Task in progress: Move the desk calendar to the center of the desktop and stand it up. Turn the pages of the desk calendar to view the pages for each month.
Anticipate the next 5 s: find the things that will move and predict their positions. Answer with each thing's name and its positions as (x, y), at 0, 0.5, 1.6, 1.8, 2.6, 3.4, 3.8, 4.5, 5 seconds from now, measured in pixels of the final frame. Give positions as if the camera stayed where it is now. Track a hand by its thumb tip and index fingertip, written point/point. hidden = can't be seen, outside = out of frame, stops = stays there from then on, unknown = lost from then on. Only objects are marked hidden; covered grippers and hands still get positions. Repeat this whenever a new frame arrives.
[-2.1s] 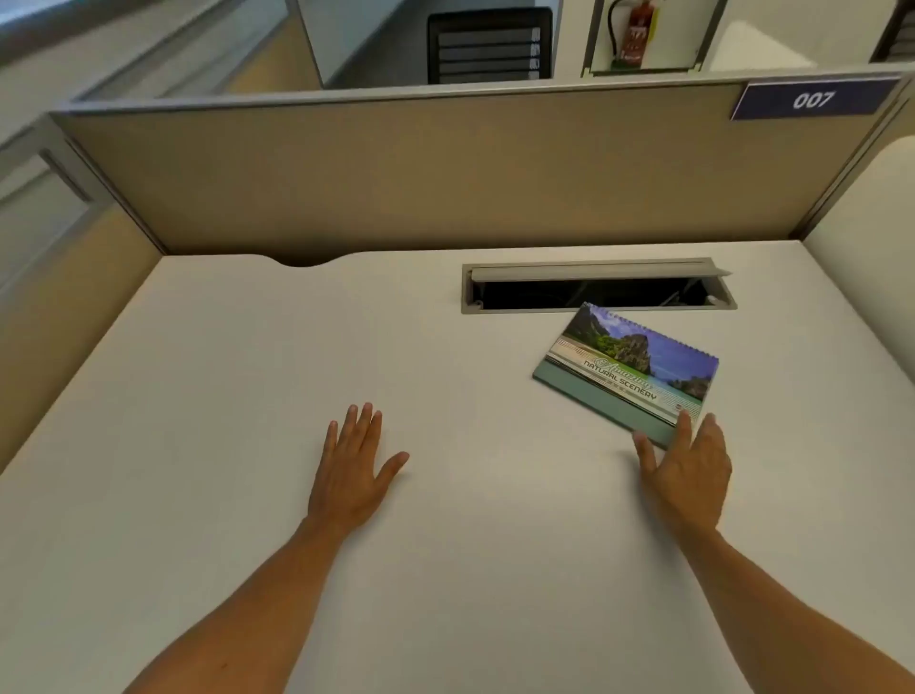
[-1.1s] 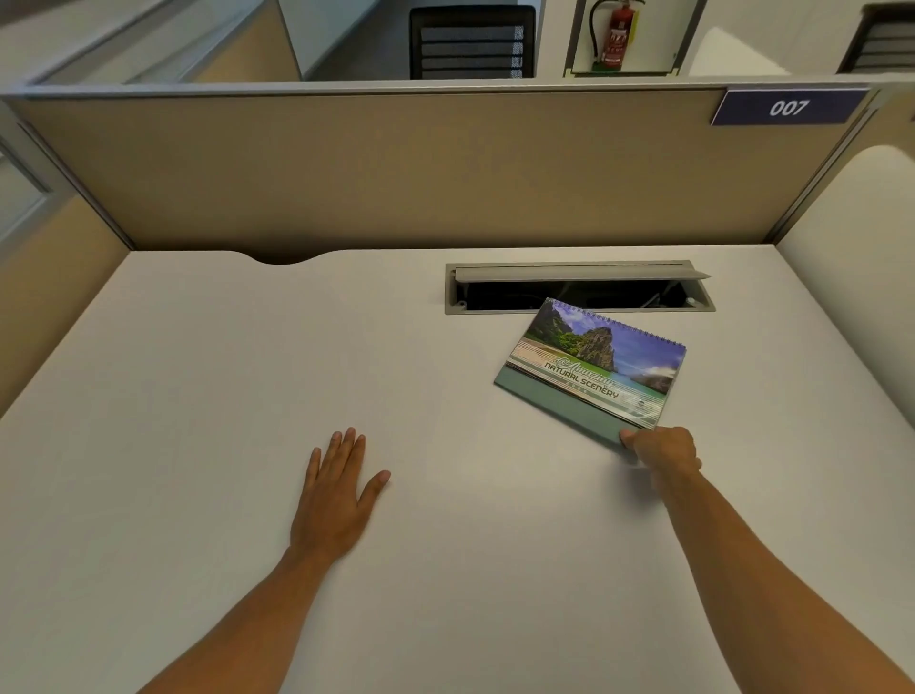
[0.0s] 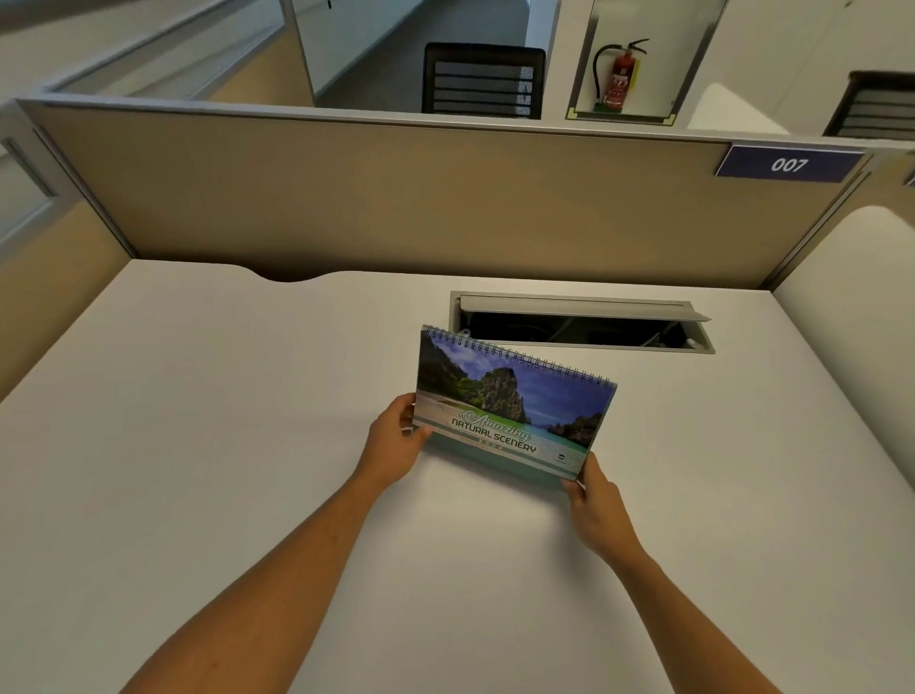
spiral-bound scenic desk calendar: (509, 406) (405, 354) (388, 336) stops
left hand: (429, 427)/(423, 398) (341, 402)/(335, 380) (335, 393)/(322, 374) stops
right hand: (568, 478)/(564, 446) (483, 385)/(472, 365) (445, 358)/(460, 347) (451, 356)/(463, 352) (454, 219)/(432, 220) (439, 353)/(456, 340) (459, 356)/(463, 359) (468, 259)/(443, 268) (445, 299)/(468, 281)

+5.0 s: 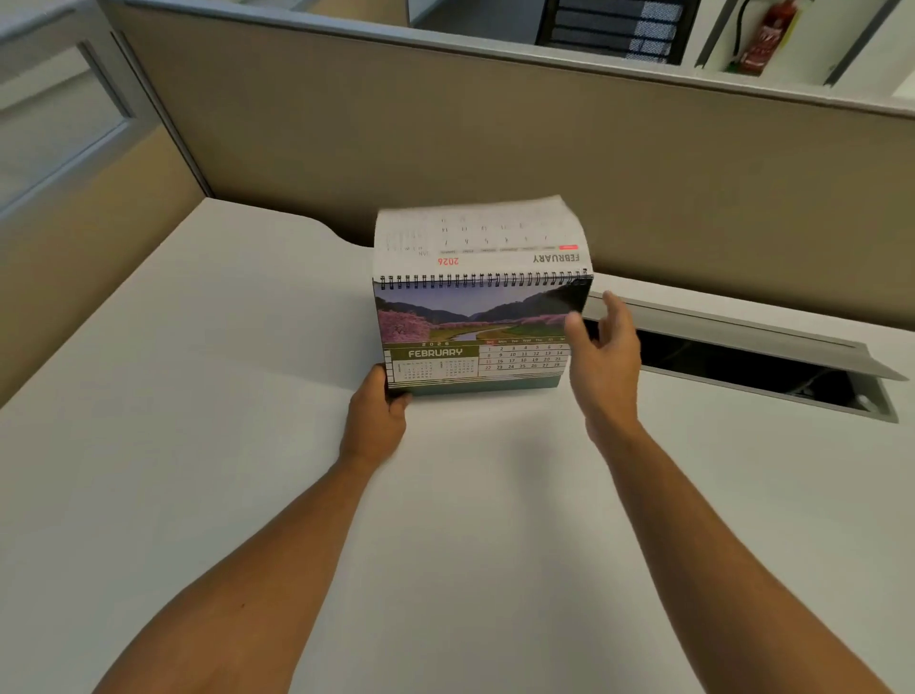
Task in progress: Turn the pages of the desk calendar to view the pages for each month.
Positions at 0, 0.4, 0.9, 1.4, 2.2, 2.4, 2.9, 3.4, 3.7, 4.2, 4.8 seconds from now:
right hand: (574, 313)/(603, 290) (547, 366)/(570, 337) (584, 361)/(587, 363) (645, 248)/(596, 262) (541, 358)/(573, 341) (557, 364)/(575, 359) (575, 365)/(581, 388) (637, 234)/(567, 237) (546, 303)/(567, 262) (551, 370)/(570, 347) (583, 371)/(588, 379)

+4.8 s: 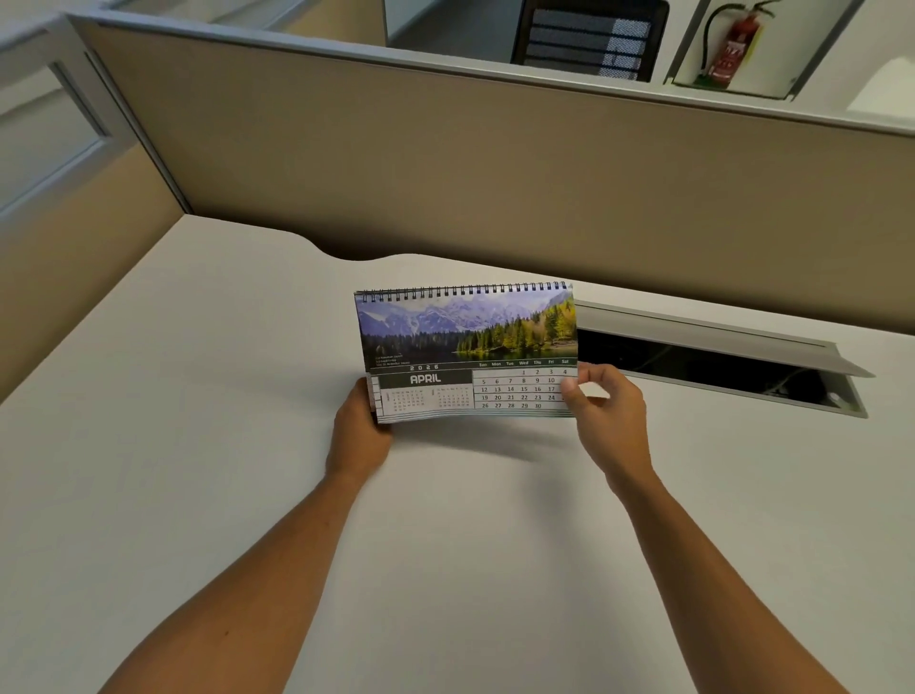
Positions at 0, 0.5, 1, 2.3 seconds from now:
right hand: (566, 378)/(571, 385) (649, 248)/(579, 249) (528, 303)/(534, 275) (586, 363)/(591, 374)

